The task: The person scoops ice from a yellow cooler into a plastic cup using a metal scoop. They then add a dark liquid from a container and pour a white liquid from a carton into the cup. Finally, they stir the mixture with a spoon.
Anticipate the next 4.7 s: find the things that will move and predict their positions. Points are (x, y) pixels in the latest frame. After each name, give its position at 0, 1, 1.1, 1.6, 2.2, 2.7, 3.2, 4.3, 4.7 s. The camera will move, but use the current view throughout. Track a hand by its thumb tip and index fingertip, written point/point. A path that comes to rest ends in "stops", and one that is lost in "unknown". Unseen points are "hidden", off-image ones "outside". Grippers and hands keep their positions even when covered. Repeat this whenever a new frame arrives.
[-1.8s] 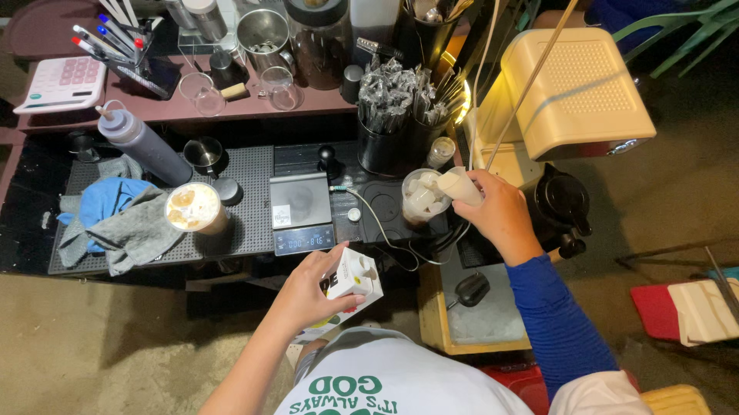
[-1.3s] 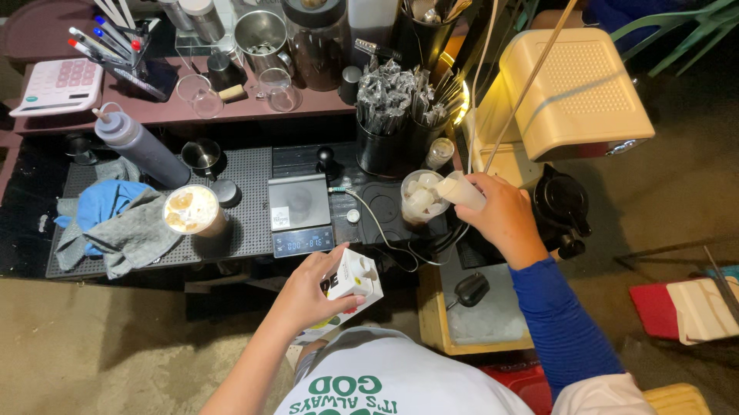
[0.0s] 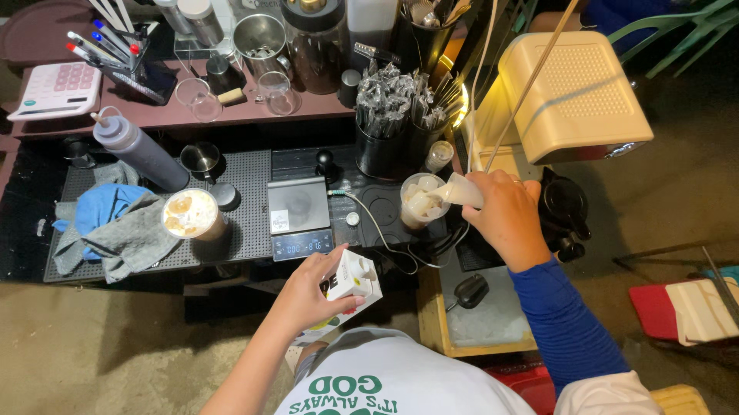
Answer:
white milk carton: (343, 294) (309, 229) (309, 225) (289, 184) (294, 172) stops
clear plastic measuring cylinder: (464, 193) (468, 197) (470, 210) (470, 243) (477, 245) (473, 256) stops
clear plastic cup of ice and milky drink: (423, 201) (423, 201) (423, 201) (423, 201) (423, 201) (427, 193) (428, 196) (410, 167) (401, 181)
left hand: (360, 303)/(346, 245) (323, 238)/(280, 181) (321, 229)/(278, 177) (296, 184)/(253, 154) (413, 248)/(381, 201) (438, 212)/(409, 181) (437, 221)/(410, 184) (420, 191)/(391, 155) (413, 201)/(378, 168)
right hand: (465, 209)/(468, 179) (461, 213)/(478, 184) (460, 215)/(481, 193) (465, 249)/(482, 228) (474, 251)/(491, 230) (469, 263)/(484, 244) (469, 262)/(482, 244) stops

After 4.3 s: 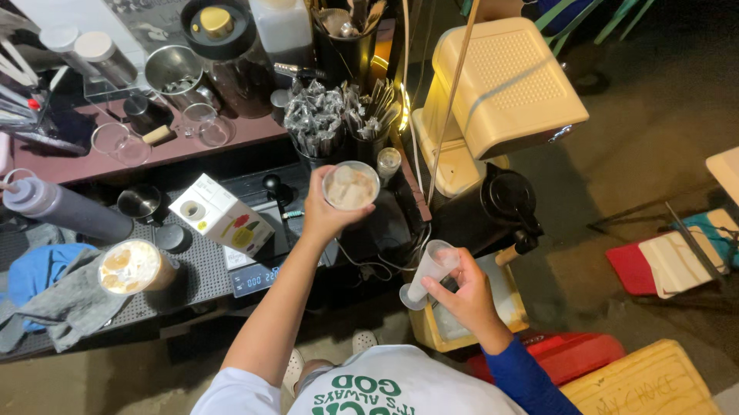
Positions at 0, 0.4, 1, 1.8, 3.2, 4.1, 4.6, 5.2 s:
white milk carton: (223, 217) (223, 217) (223, 217) (223, 217) (267, 270) (248, 292) (252, 289) (255, 286)
clear plastic measuring cylinder: (428, 273) (426, 272) (422, 273) (420, 274) (359, 270) (355, 280) stops
clear plastic cup of ice and milky drink: (350, 188) (344, 203) (340, 204) (342, 201) (355, 218) stops
left hand: (369, 207)/(334, 173) (366, 217)/(324, 187) (368, 216)/(317, 191) (364, 215)/(330, 186) (281, 290)/(260, 237) (292, 315)/(310, 251) (288, 316)/(316, 253) (287, 316)/(318, 253)
right hand: (424, 284)/(436, 260) (422, 282)/(432, 258) (418, 281)/(428, 260) (415, 282)/(426, 261) (354, 290)/(362, 254) (349, 299)/(357, 267) stops

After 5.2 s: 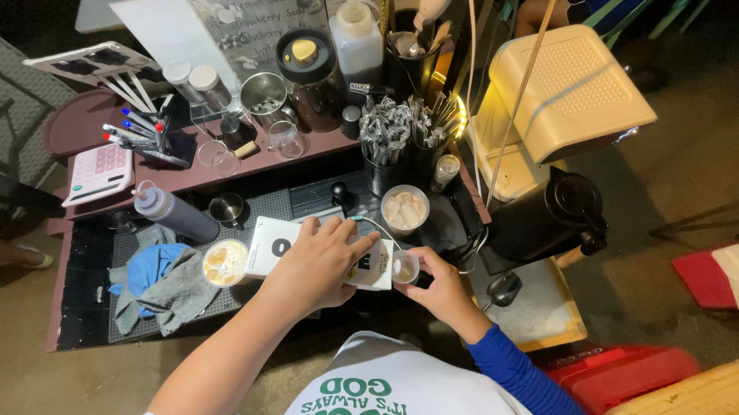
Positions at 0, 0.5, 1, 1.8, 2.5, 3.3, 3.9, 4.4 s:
white milk carton: (322, 254) (323, 253) (324, 253) (362, 267) (347, 276) (352, 276) (349, 270) (312, 245)
clear plastic measuring cylinder: (404, 267) (406, 269) (407, 270) (438, 217) (424, 188) (416, 178) (411, 169) (426, 193)
left hand: (347, 288)/(374, 232) (347, 288)/(376, 232) (348, 288)/(379, 232) (364, 285)/(354, 233) (350, 289)/(334, 240) (353, 289)/(338, 241) (350, 282)/(334, 235) (319, 255)/(281, 227)
right hand: (400, 286)/(404, 254) (399, 287)/(405, 256) (401, 288)/(407, 257) (440, 233)/(441, 203) (436, 204)/(429, 178) (435, 192)/(416, 170) (417, 187)/(400, 177) (442, 213)/(433, 183)

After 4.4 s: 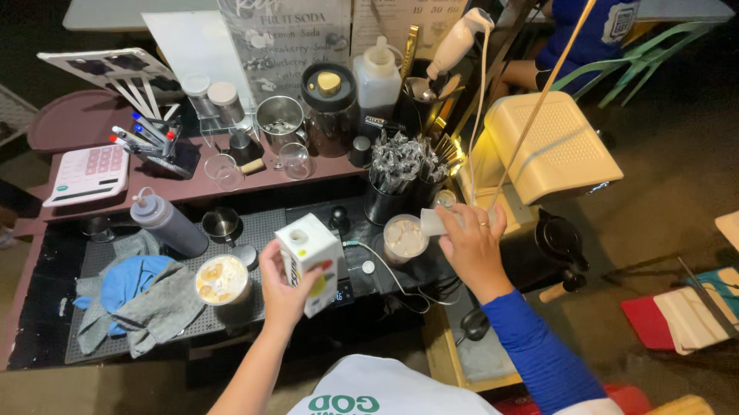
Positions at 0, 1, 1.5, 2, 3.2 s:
white milk carton: (311, 261) (312, 246) (311, 295) (306, 309) (261, 312)
clear plastic measuring cylinder: (439, 221) (443, 233) (441, 240) stops
small white carton cap: (368, 266) (368, 266) (360, 253) (277, 278) hidden
left hand: (319, 272)/(283, 240) (319, 266)/(285, 229) (317, 315)/(291, 276) (309, 330)/(292, 287) (258, 337)/(277, 277)
right hand: (445, 240)/(440, 211) (429, 243)/(446, 230) (378, 272)/(365, 253) (323, 296)/(327, 283) (265, 316)/(281, 297)

